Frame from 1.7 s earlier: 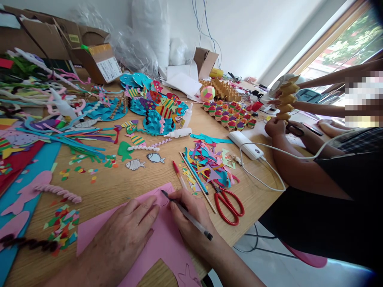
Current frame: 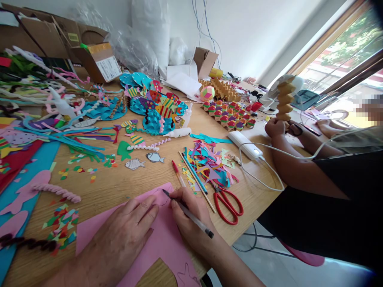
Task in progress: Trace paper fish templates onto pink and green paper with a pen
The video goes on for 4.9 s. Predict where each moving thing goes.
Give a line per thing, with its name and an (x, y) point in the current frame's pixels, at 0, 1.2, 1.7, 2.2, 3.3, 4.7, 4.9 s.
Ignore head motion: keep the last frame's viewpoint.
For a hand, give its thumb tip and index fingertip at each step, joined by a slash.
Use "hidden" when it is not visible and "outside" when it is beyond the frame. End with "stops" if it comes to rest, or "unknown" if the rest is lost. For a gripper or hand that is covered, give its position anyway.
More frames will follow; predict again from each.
black-capped clear pen: (188, 214) (197, 221) stops
right hand: (175, 202)/(169, 202) (176, 212)/(172, 213) (175, 212)/(171, 215) (176, 213)/(170, 216) (179, 210)/(176, 214) (177, 213)/(172, 216) (177, 213)/(173, 216)

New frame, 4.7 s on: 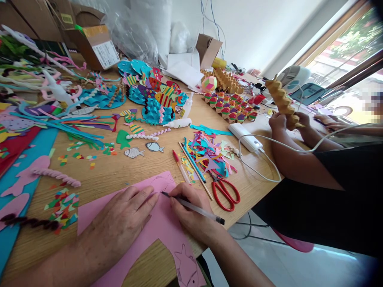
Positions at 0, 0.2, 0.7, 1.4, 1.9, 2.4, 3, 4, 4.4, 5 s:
black-capped clear pen: (193, 207) (194, 207) (194, 207) (195, 206) (195, 207) (196, 208) (199, 205) (204, 240) (203, 229) (180, 184)
pink paper sheet with fish outlines: (154, 225) (154, 225) (154, 225) (154, 225) (154, 225) (154, 225) (154, 225) (154, 225) (141, 219) (143, 215)
left hand: (141, 208)/(159, 196) (141, 208)/(159, 196) (143, 206)/(159, 196) (143, 206)/(159, 196) (142, 206)/(159, 196) (143, 206)/(159, 197) (143, 206)/(158, 198) (77, 259)/(101, 245) (85, 272)/(114, 249) (100, 275)/(114, 250)
right hand: (175, 198)/(170, 201) (176, 198)/(171, 201) (176, 198)/(172, 199) (177, 198)/(173, 200) (176, 198)/(172, 200) (178, 198)/(173, 199) (179, 195)/(176, 198) (179, 225)/(173, 225) (185, 218)/(178, 213) (168, 183)/(162, 181)

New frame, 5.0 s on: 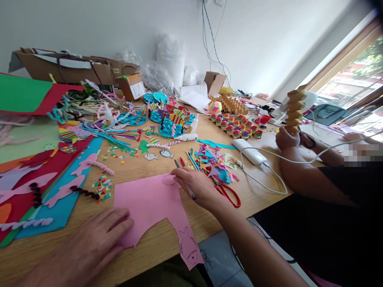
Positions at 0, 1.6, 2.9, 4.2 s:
black-capped clear pen: (185, 180) hidden (179, 190) (174, 154)
pink paper sheet with fish outlines: (154, 204) (143, 188) (152, 192) (153, 189)
left hand: (121, 240)/(132, 224) (123, 171)/(120, 182) (111, 201)/(124, 204) (153, 157)/(152, 154)

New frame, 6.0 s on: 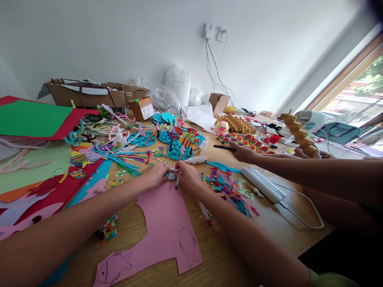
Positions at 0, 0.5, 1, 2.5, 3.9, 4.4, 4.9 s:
black-capped clear pen: (178, 176) (180, 182) (175, 200) (202, 193) (178, 242) (174, 244) (185, 233)
long white paper fish template: hidden hidden (133, 147) (175, 195) (153, 251) (154, 249) (156, 247)
left hand: (169, 178)/(168, 174) (164, 172)/(164, 168) (136, 149)/(135, 146) (164, 194)/(166, 199) (114, 263)/(136, 261) (125, 269)/(148, 258) (123, 267)/(150, 257)
right hand: (177, 173)/(175, 170) (175, 181)/(172, 178) (171, 192)/(166, 196) (186, 189)/(188, 186) (172, 243)/(165, 240) (169, 241)/(159, 236) (179, 232)/(171, 227)

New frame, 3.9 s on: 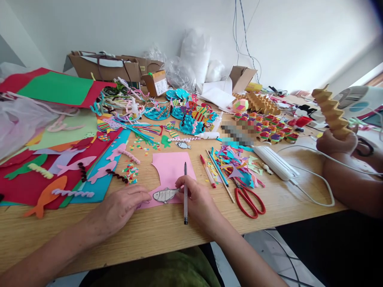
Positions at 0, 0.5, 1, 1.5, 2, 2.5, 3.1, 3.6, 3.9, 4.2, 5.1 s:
black-capped clear pen: (186, 193) (182, 194) (192, 188) (187, 193) (184, 192) (189, 189) (186, 194) (181, 198) (204, 185) (191, 190) (184, 187)
left hand: (138, 196)/(153, 199) (145, 202)/(161, 200) (143, 201)/(163, 200) (141, 202)/(162, 200) (145, 202)/(163, 198) (144, 203)/(163, 200) (146, 202)/(164, 200) (157, 196)/(169, 200) (161, 189)/(161, 200) (159, 188)/(162, 200) (162, 190)/(163, 200)
right hand: (181, 193)/(176, 190) (179, 193)/(171, 188) (187, 187)/(181, 182) (185, 192)/(176, 188) (182, 191)/(174, 189) (183, 186)/(179, 186) (176, 191)/(174, 191) (170, 194)/(168, 193) (185, 186)/(180, 193) (176, 199)/(169, 199) (175, 200)/(167, 203)

